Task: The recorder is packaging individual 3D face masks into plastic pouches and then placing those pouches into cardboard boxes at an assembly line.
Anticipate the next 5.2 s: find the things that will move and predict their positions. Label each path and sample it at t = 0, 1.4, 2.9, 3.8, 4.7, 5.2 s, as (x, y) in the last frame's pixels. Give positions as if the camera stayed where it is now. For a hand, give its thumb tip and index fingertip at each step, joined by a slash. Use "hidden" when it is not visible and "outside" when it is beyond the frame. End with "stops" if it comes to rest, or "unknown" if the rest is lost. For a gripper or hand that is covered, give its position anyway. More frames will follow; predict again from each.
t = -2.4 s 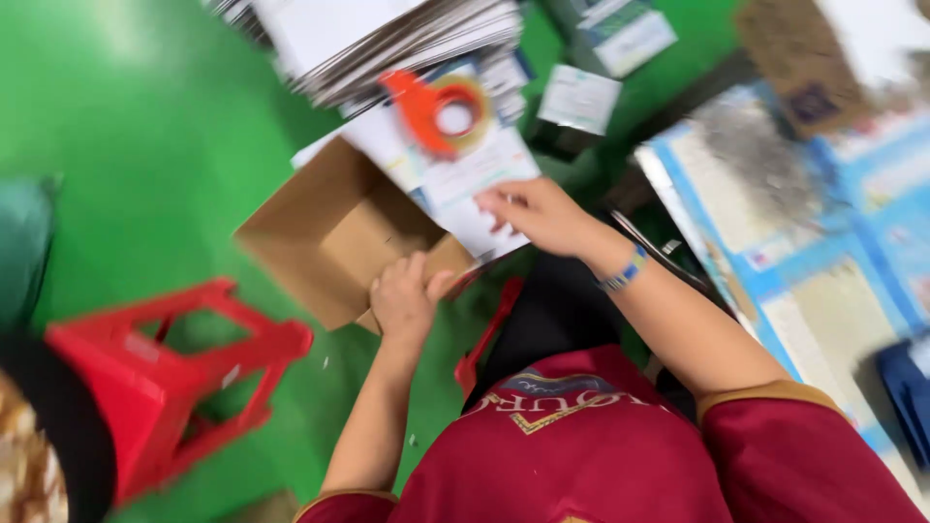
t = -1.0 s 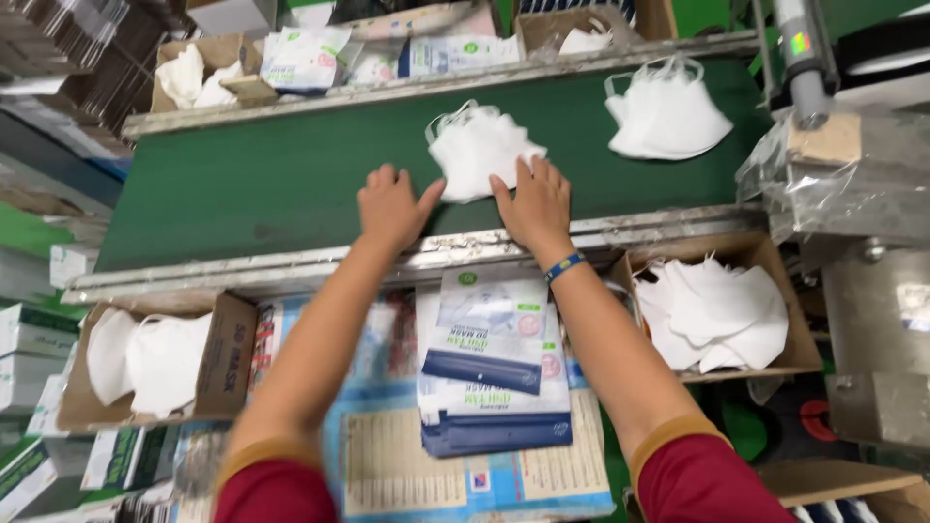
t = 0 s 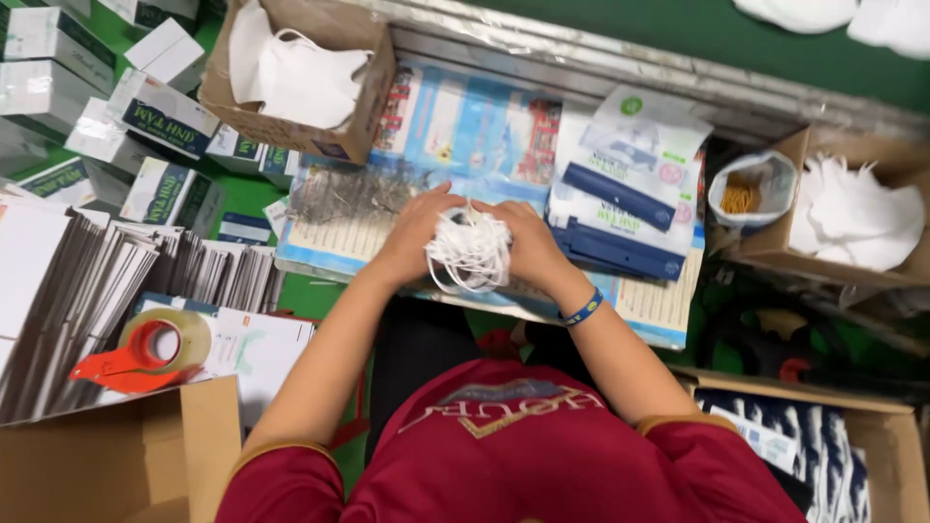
stack of white face masks: (469, 247) (583, 287) hidden hidden hidden hidden
white and navy mask pouch: (632, 157) (650, 161) (590, 407) (419, 139) (440, 116) (440, 116)
left hand: (458, 241)/(460, 200) (591, 276)/(584, 244) (536, 407)/(533, 396) (535, 156)/(529, 85) (538, 160)/(532, 121) (588, 137)/(581, 89)
right hand: (475, 253)/(471, 204) (638, 173)/(630, 160) (575, 406)/(570, 372) (709, 254)/(744, 222) (722, 67)/(803, 1) outside

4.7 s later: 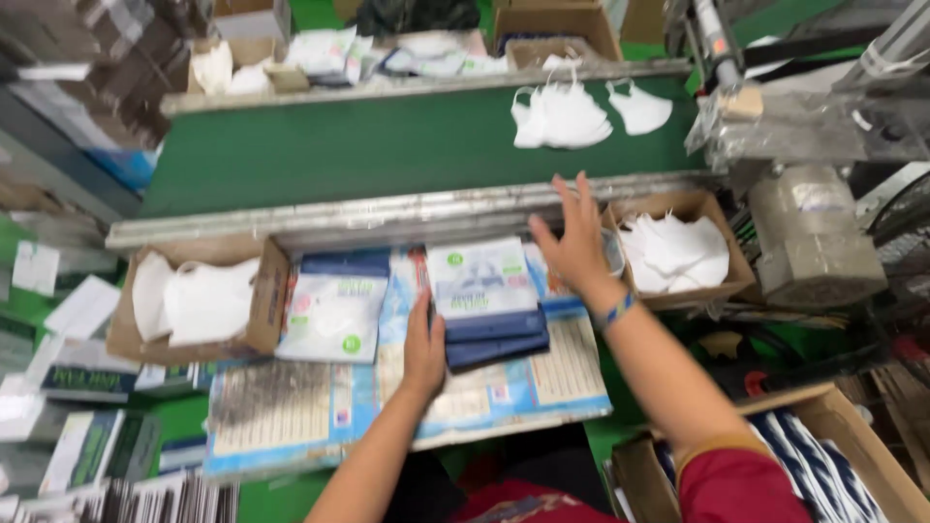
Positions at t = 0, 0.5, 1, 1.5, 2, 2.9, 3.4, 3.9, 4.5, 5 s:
stack of white face masks: (561, 115) (472, 142) (471, 131) (399, 416) (402, 425) (441, 445) (514, 445) (472, 385) hidden hidden
white and navy mask pouch: (482, 288) (482, 288) (482, 288) (482, 288) (482, 288) (482, 288) (500, 309) (504, 317) (484, 363) (530, 507)
left hand: (438, 321)/(426, 294) (466, 294)/(449, 264) (478, 152)/(451, 139) (409, 419)/(379, 358) (411, 426)/(399, 394) (410, 463)/(418, 430) (518, 433)/(502, 400) (462, 382)/(477, 368) (460, 394)/(469, 370) (488, 506)/(494, 480)
right hand: (535, 225)/(559, 179) (489, 164)/(508, 144) (486, 158)/(493, 143) (440, 419)/(418, 379) (432, 414)/(415, 369) (473, 421)/(466, 396) (523, 344)/(519, 338) (511, 340)/(502, 333) (451, 432)/(434, 389) (526, 496)/(522, 485)

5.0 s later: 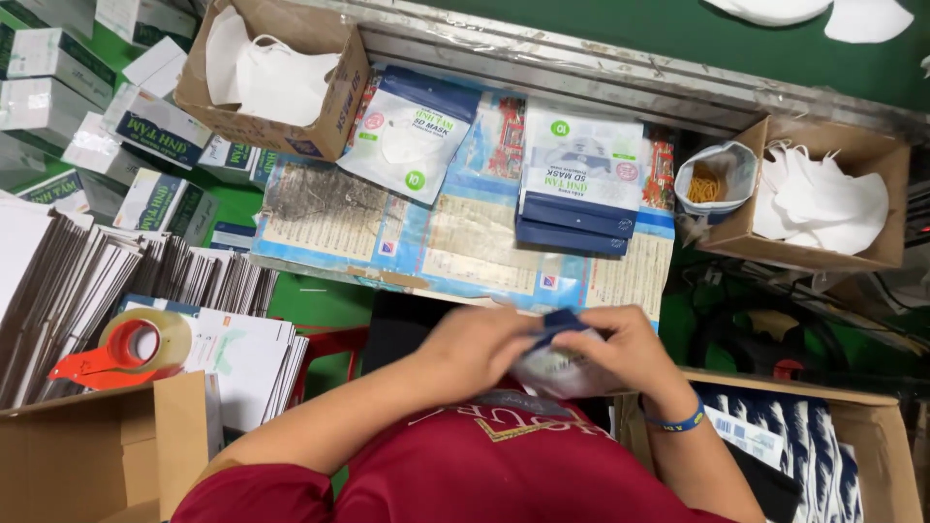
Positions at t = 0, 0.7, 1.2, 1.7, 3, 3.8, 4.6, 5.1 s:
stack of white face masks: hidden outside outside outside (441, 221) (459, 204) (553, 266) (526, 171)
white and navy mask pouch: (559, 357) (477, 260) (406, 77) stops
white and navy mask pouch: (581, 167) (581, 167) (581, 167) (581, 167) (581, 167) (581, 167) (611, 142) (596, 165)
left hand: (527, 348)/(538, 328) (462, 194)/(467, 197) (462, 186)/(460, 147) (503, 190)/(492, 150) (444, 225)/(438, 166) (451, 211)/(441, 183) (551, 261)/(561, 240) (524, 167)/(526, 154)
right hand: (559, 348)/(556, 337) (597, 240)/(587, 238) outside outside (457, 228)/(454, 190) (619, 173)/(619, 153) (587, 140)/(580, 127) (570, 174)/(568, 146)

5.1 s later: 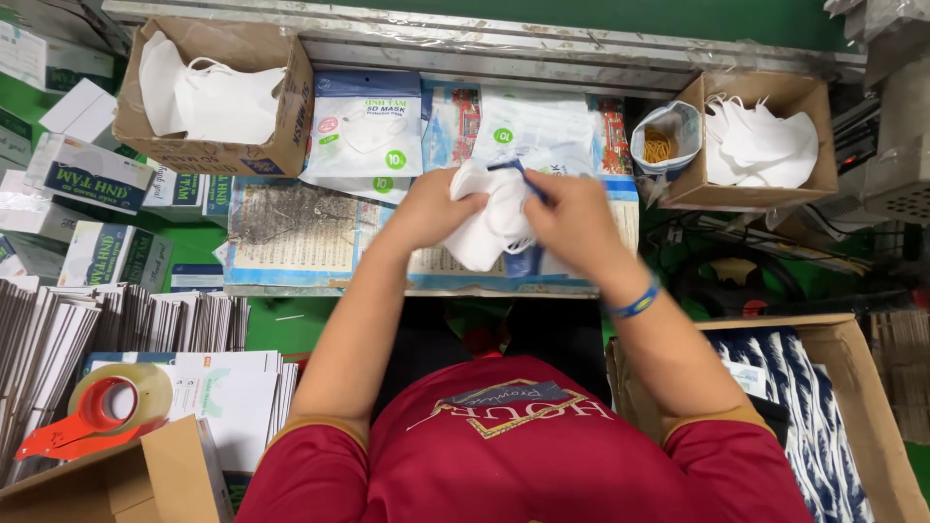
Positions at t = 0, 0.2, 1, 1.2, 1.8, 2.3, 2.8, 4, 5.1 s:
stack of white face masks: (487, 215) (482, 236) hidden hidden hidden hidden hidden hidden hidden
white and navy mask pouch: (549, 196) (549, 216) (511, 253) (523, 363) (513, 339) (544, 334) (536, 297) (332, 107) (332, 107)
left hand: (484, 203)/(483, 190) (485, 227)/(488, 217) (488, 251)/(507, 239) (526, 373)/(533, 352) (499, 328)/(490, 321) (492, 331)/(473, 326) (457, 282)/(438, 271) (328, 225)/(304, 200) (336, 243)/(328, 235)
right hand: (527, 207)/(522, 181) (498, 226)/(499, 185) (474, 302)/(454, 271) (513, 366)/(501, 281) (525, 316)/(529, 312) (578, 297)/(579, 301) (600, 250)/(595, 241) (541, 201)/(565, 174) outside

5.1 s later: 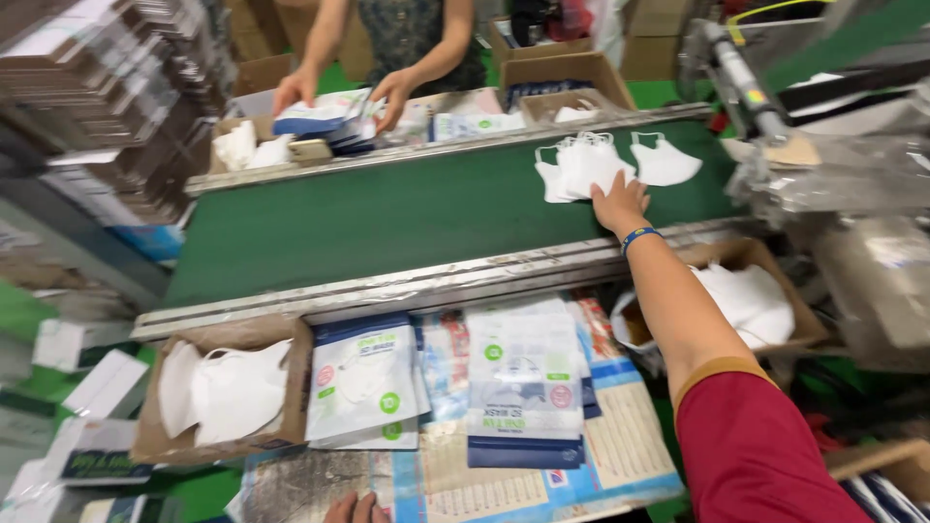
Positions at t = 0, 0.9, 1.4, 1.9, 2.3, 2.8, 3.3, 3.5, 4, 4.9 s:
stack of white face masks: (584, 170) (490, 198) (423, 417) outside outside outside outside outside outside hidden
white and navy mask pouch: (525, 385) (525, 385) (525, 385) (525, 385) (525, 385) (519, 405) (526, 455) (508, 463) (514, 498) outside
left hand: (373, 506)/(365, 498) (489, 221)/(462, 213) (438, 450)/(410, 373) outside/(433, 498) outside outside/(527, 512) outside/(503, 521) outside/(472, 507) outside/(486, 517) outside
right hand: (584, 187)/(615, 166) (496, 232)/(501, 214) (518, 455)/(474, 412) outside/(463, 513) outside (543, 484)/(541, 476) (519, 467)/(502, 464) (513, 497)/(501, 484) outside/(482, 500) outside

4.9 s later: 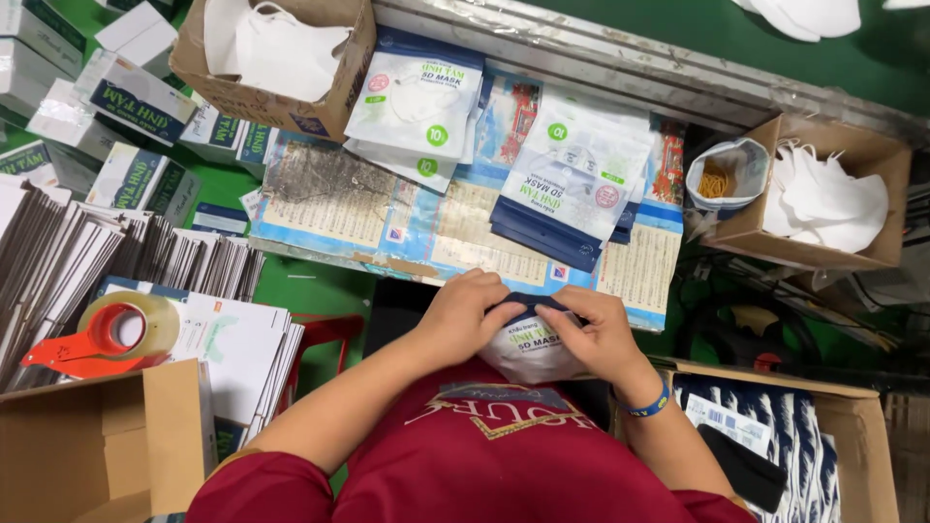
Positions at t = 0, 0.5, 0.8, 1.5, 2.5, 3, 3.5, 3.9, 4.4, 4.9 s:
stack of white face masks: hidden (779, 3) (779, 3) (779, 3) outside (539, 110) (478, 241) (480, 265) (465, 345) (543, 296)
white and navy mask pouch: (535, 340) (557, 337) (566, 324) (378, 61) (416, 55) stops
left hand: (518, 314)/(506, 297) (521, 319)/(516, 309) (516, 301)/(501, 295) (430, 108)/(414, 47) outside (514, 157)/(509, 86) (465, 239)/(462, 189) (468, 256)/(467, 221) (458, 289)/(474, 273) (539, 288)/(549, 244)
right hand: (545, 311)/(548, 309) (586, 314)/(586, 314) (609, 298)/(605, 296) (613, 92)/(643, 50) outside (550, 166)/(539, 136) (483, 249)/(482, 219) (483, 257)/(486, 228) (556, 248)/(553, 223) (579, 207)/(582, 195)

